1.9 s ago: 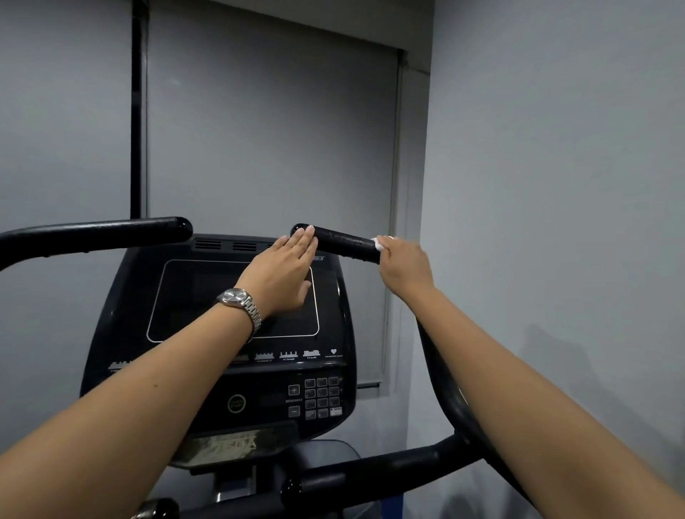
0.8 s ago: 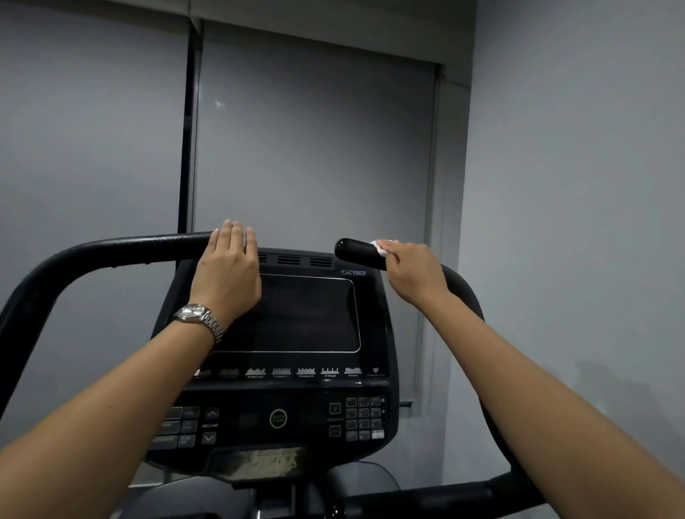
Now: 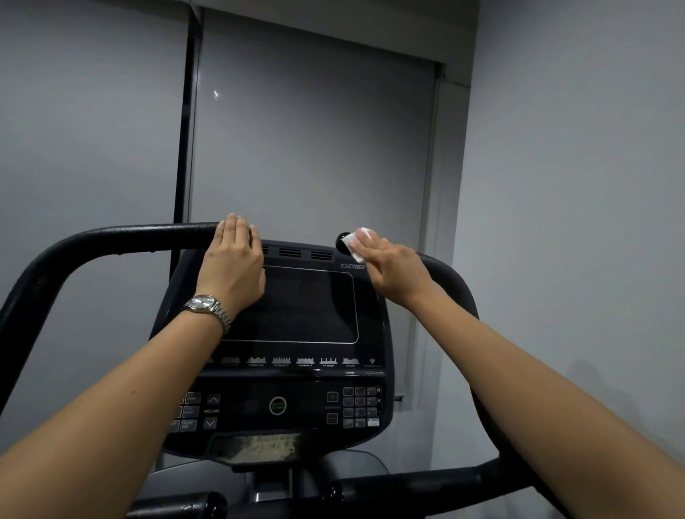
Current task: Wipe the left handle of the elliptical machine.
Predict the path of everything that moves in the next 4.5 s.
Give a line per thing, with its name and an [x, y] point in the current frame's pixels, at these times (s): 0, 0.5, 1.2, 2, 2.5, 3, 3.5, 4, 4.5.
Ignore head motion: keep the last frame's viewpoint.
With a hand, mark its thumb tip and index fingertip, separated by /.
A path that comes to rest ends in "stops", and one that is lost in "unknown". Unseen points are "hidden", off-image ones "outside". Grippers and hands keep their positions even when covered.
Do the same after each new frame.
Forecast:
white wet wipe: [358, 243] [367, 244] [399, 249] [418, 263] [404, 260] [416, 263] [304, 254] [361, 372] outside
left hand: [253, 276]/[242, 236] [254, 276]/[242, 235] [387, 264]/[406, 234] [398, 272]/[401, 265] [380, 278]/[387, 263] [403, 268]/[398, 256] [289, 254]/[288, 255] [361, 357]/[366, 377] [388, 507]/outside
right hand: [369, 260]/[353, 240] [391, 268]/[362, 254] [409, 263]/[412, 233] [463, 303]/[462, 278] [464, 299]/[463, 274] [462, 299]/[462, 274] [461, 299]/[462, 276] [397, 351]/[401, 365] outside

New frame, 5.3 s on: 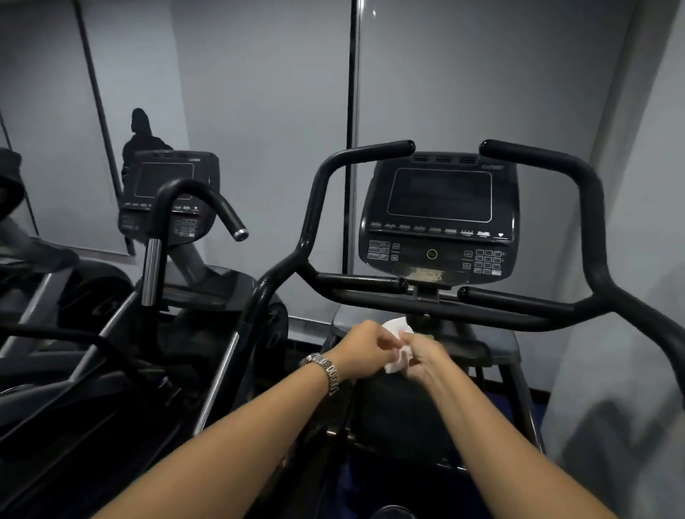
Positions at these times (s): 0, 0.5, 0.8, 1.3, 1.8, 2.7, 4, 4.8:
white wet wipe: [398, 345] [397, 298] [392, 256] [394, 191] [389, 131] [378, 144] [365, 154] [395, 149]
left hand: [396, 353]/[402, 346] [328, 283]/[330, 284] [312, 258]/[304, 257] [329, 221]/[322, 187] [334, 186]/[329, 158] stops
right hand: [395, 337]/[392, 338] [392, 295]/[396, 291] [387, 252]/[393, 251] [391, 188]/[397, 186] [400, 138]/[385, 129] [392, 156]/[378, 146] [379, 170]/[359, 148] [409, 168]/[392, 144]

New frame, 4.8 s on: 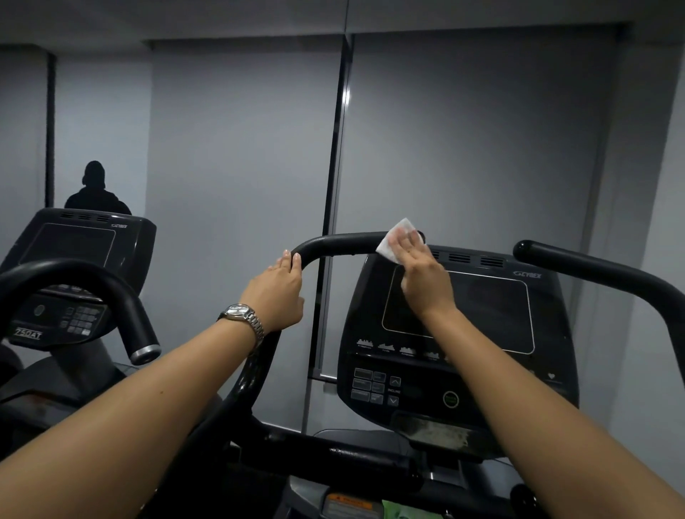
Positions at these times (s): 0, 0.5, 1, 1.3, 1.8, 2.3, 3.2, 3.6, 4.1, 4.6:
white wet wipe: [398, 241] [355, 252] [340, 254] [379, 232] [342, 240] [370, 248] [327, 249] [318, 252] [313, 255] [308, 259]
left hand: [302, 293]/[298, 248] [300, 292]/[298, 246] [290, 291]/[298, 247] [281, 291]/[292, 248] [290, 258]/[300, 222] [362, 249]/[369, 228] [308, 252]/[316, 227] [304, 253]/[306, 241] [300, 255]/[297, 244] [296, 258]/[290, 263]
right hand: [417, 269]/[395, 234] [353, 263]/[370, 253] [352, 267]/[347, 251] [388, 226]/[377, 240] [343, 251]/[340, 229] [397, 240]/[402, 220] [407, 250]/[402, 221] stops

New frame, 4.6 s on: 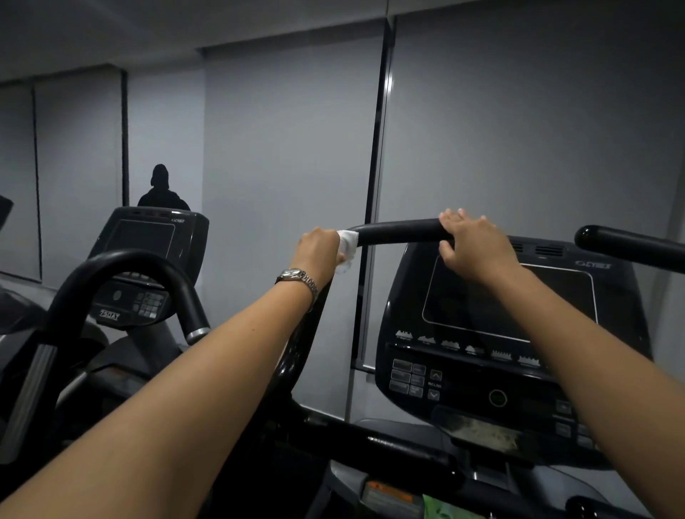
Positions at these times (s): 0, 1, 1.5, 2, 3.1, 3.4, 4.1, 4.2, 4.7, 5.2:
white wet wipe: [346, 247] [326, 272] [325, 269] [306, 291] [307, 302] [317, 298] [309, 332] [316, 312] [312, 329] [299, 333]
left hand: [334, 246]/[328, 252] [309, 292]/[328, 285] [321, 271]/[324, 264] [307, 289]/[305, 302] [308, 303]/[303, 313] [308, 312]/[311, 299] [298, 342]/[303, 342] [306, 332]/[311, 330] [301, 342]/[298, 336] [285, 375]/[280, 368]
right hand: [445, 241]/[444, 209] [450, 235]/[442, 208] [450, 237]/[442, 210] [448, 237]/[440, 213] [446, 238]/[442, 211] [431, 234]/[440, 225] [384, 242]/[377, 210] [383, 242]/[376, 212] [332, 328]/[320, 319] [312, 338]/[310, 329]

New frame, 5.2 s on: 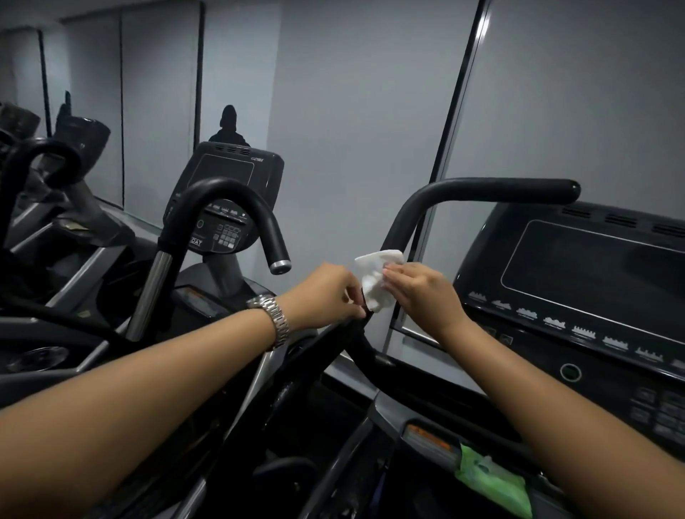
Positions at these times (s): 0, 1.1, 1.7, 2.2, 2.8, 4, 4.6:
white wet wipe: [377, 277] [369, 286] [368, 292] [391, 329] [400, 372] [447, 396] [492, 418]
left hand: [366, 311]/[360, 304] [359, 326]/[348, 333] [342, 348]/[361, 325] [342, 337]/[341, 342] [344, 340]/[329, 354] [331, 392]/[337, 357] [417, 419]/[431, 368]
right hand: [389, 283]/[388, 275] [396, 293]/[365, 289] [390, 295]/[364, 295] [423, 336]/[395, 322] [412, 383]/[402, 357] [449, 431]/[446, 397] [501, 461]/[485, 413]

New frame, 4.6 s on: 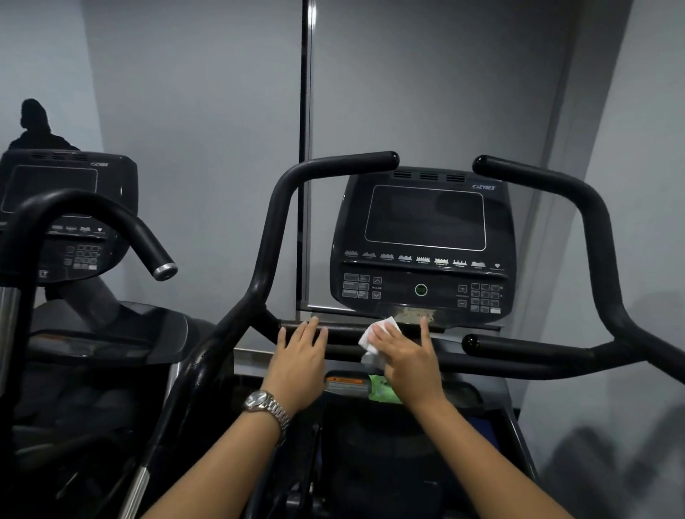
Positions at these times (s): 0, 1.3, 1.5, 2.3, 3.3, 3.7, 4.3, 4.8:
white wet wipe: [377, 337] [306, 334] [296, 327] [319, 335] [377, 331] [301, 323] [308, 324] [315, 369]
left hand: [323, 357]/[326, 315] [282, 385]/[275, 334] [280, 380]/[270, 330] [306, 348]/[317, 323] [364, 359]/[365, 339] [286, 357]/[298, 335] [300, 333]/[308, 324] [311, 375]/[316, 364]
right hand: [389, 364]/[371, 335] [313, 329]/[307, 318] [307, 344]/[290, 330] [376, 332]/[378, 310] [394, 333]/[384, 322] [392, 334]/[384, 320] [392, 331]/[384, 325] [331, 350]/[325, 339]

